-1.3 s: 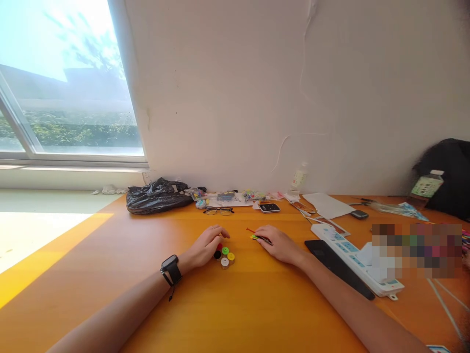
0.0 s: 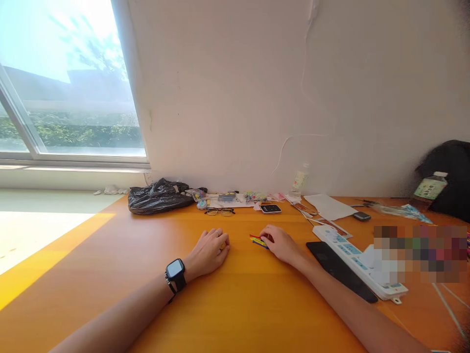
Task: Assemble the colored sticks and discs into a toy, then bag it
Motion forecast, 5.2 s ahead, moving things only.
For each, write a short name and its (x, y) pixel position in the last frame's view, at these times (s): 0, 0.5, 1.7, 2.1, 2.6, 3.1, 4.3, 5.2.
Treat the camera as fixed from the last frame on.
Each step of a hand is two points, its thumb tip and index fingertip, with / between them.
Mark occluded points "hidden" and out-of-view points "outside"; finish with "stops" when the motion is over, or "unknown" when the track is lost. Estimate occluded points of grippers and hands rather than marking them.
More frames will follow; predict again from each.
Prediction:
bunch of colored discs: (220, 249) (213, 238) hidden hidden hidden hidden hidden hidden
red stick: (258, 238) (258, 237) (247, 250) (247, 253) (247, 253) (247, 253) (241, 245) (240, 248)
yellow stick: (258, 242) (256, 242) (257, 243) (255, 234) (271, 286) (271, 286) (271, 286) (247, 265)
green stick: (259, 241) (258, 241) (262, 243) (259, 236) (259, 227) (259, 246) (253, 236) (270, 237)
blue stick: (261, 245) (260, 248) (264, 246) (262, 245) (260, 244) (258, 243) (251, 235) (250, 234)
white stick: hidden hidden hidden hidden hidden (259, 253) (253, 240) hidden
left hand: (227, 246)/(226, 247) (217, 237)/(217, 238) (235, 248)/(232, 247) (230, 246)/(227, 244) (229, 247)/(225, 246) (228, 246)/(224, 245) (231, 248)/(235, 246) (231, 248)/(227, 250)
right hand: (262, 237)/(260, 239) (262, 237)/(262, 239) (252, 242)/(249, 242) (260, 238)/(259, 241) (263, 229)/(262, 232) (257, 234)/(258, 240) (255, 241)/(251, 236) (257, 264)/(258, 265)

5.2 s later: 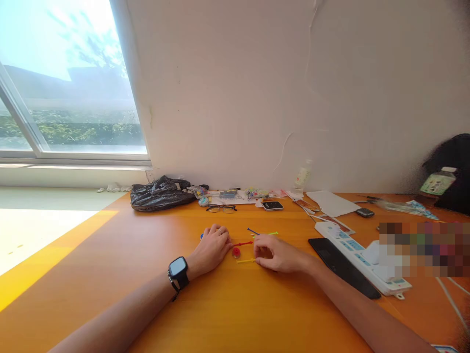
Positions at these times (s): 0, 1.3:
right hand: (259, 260)/(260, 261) (245, 250)/(242, 252)

